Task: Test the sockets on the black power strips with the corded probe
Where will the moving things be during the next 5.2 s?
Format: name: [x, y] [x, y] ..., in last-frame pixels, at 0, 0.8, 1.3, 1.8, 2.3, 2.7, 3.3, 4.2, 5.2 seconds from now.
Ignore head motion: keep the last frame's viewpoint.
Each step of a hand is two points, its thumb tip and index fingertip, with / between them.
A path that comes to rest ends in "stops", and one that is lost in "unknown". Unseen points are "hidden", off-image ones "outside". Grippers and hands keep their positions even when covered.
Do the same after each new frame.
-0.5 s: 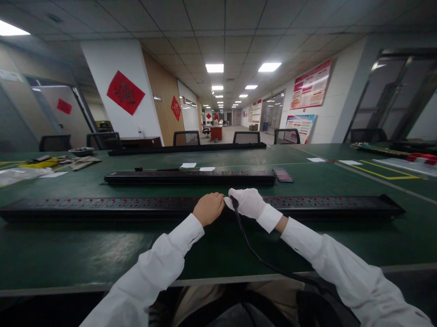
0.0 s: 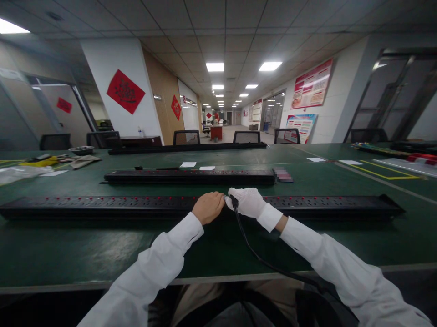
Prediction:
left hand: [225, 198]/[223, 201] [226, 197]/[224, 201] [226, 197]/[224, 201] [226, 197]/[224, 201] [226, 198]/[224, 201] [226, 197]/[224, 201] [225, 201]/[235, 185] [225, 205]/[238, 190] [222, 204]/[236, 192]

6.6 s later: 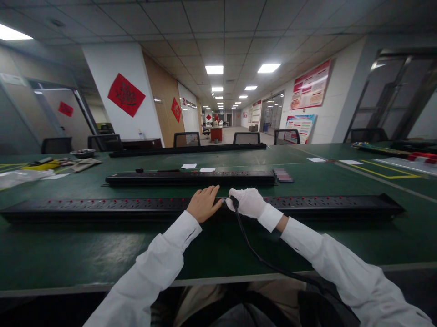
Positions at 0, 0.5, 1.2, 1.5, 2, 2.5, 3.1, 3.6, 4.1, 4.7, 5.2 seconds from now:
black corded test plug (probe): [235, 203] [242, 201] [258, 185] [240, 194] [236, 198] [237, 200] stops
left hand: [223, 200]/[222, 187] [225, 198]/[221, 203] [227, 201]/[230, 196] [226, 200]/[228, 198] [227, 201]/[227, 201] [227, 200]/[228, 199] stops
right hand: [229, 198]/[234, 197] [236, 199]/[240, 198] [250, 183]/[248, 189] [234, 193]/[235, 193] [232, 194]/[236, 195] [230, 197]/[234, 197] [231, 200]/[235, 197] stops

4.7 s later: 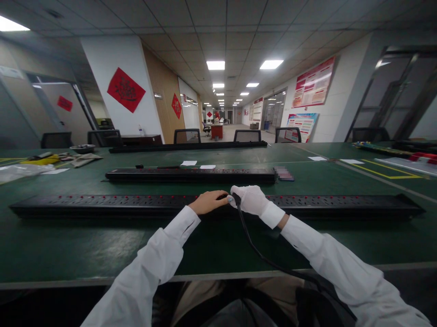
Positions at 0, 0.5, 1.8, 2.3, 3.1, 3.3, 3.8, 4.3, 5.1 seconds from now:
black corded test plug (probe): [237, 199] [237, 199] [237, 199] [237, 199] [237, 199] [237, 199] [237, 199] [249, 194] [265, 186]
right hand: [231, 198]/[234, 195] [231, 198]/[235, 194] [230, 198]/[235, 195] [231, 199]/[235, 195] [231, 199]/[235, 195] [230, 198]/[235, 195] [231, 198]/[235, 195] [244, 195]/[246, 197] [257, 181]/[253, 184]

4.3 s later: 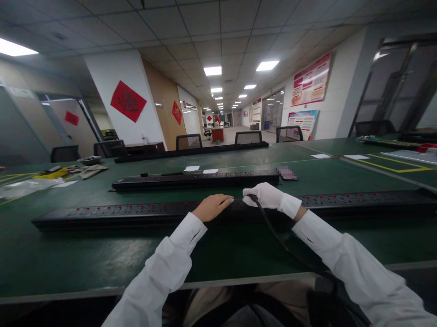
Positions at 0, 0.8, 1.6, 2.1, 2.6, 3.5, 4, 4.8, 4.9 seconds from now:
black corded test plug (probe): [253, 197] [268, 188] [247, 199] [251, 198] [251, 199] [248, 203] stops
right hand: [247, 198]/[251, 201] [260, 184]/[256, 188] [241, 195]/[246, 195] [244, 194]/[249, 196] [244, 195]/[248, 196] [242, 199]/[248, 198] stops

